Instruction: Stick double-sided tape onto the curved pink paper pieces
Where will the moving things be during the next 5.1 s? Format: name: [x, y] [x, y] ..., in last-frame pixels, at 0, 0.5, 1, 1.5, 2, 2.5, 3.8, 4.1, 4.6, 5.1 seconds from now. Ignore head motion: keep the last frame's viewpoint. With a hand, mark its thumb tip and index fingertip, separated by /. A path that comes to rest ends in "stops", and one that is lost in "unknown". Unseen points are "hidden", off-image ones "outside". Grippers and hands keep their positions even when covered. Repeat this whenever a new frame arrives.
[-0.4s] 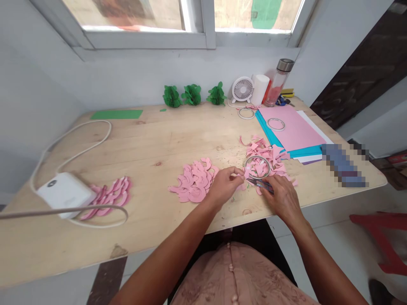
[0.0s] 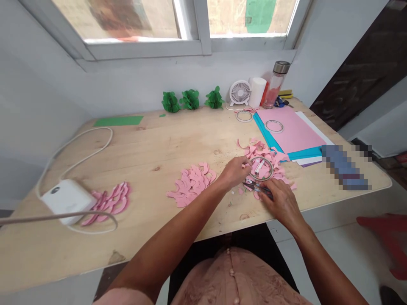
curved pink paper piece: [245, 166] [237, 170] [240, 175] [244, 166] [245, 169] [241, 165] [234, 185] [230, 185] [231, 190] [231, 189]
blue-handled thread snips: [260, 189] [260, 192] [261, 190] [261, 190] [260, 192] [259, 191] [253, 193] stops
left hand: [249, 170]/[253, 171] [236, 174]/[236, 176] [241, 182]/[240, 177] [249, 175]/[246, 175] [249, 178]/[247, 175] [245, 174]/[241, 170] [239, 195]/[234, 190] [239, 196]/[231, 189] [242, 200]/[233, 192] [241, 201]/[231, 193]
right hand: [260, 192]/[260, 188] [260, 195]/[261, 191] [261, 193]/[263, 189] [260, 196]/[261, 191] [260, 197]/[260, 193] [260, 196]/[261, 192] [251, 194]/[251, 199] [269, 182]/[268, 184] [283, 176]/[283, 177] [283, 176]/[283, 173]

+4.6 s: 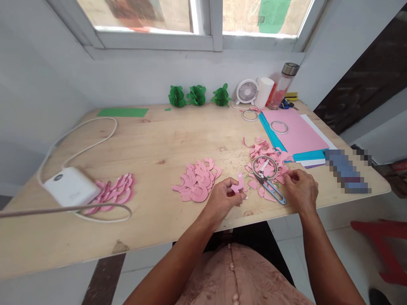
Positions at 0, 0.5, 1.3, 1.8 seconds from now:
right hand: [287, 176]/[287, 177] [287, 175]/[287, 173] [283, 180]/[280, 176] [254, 200]/[248, 197]

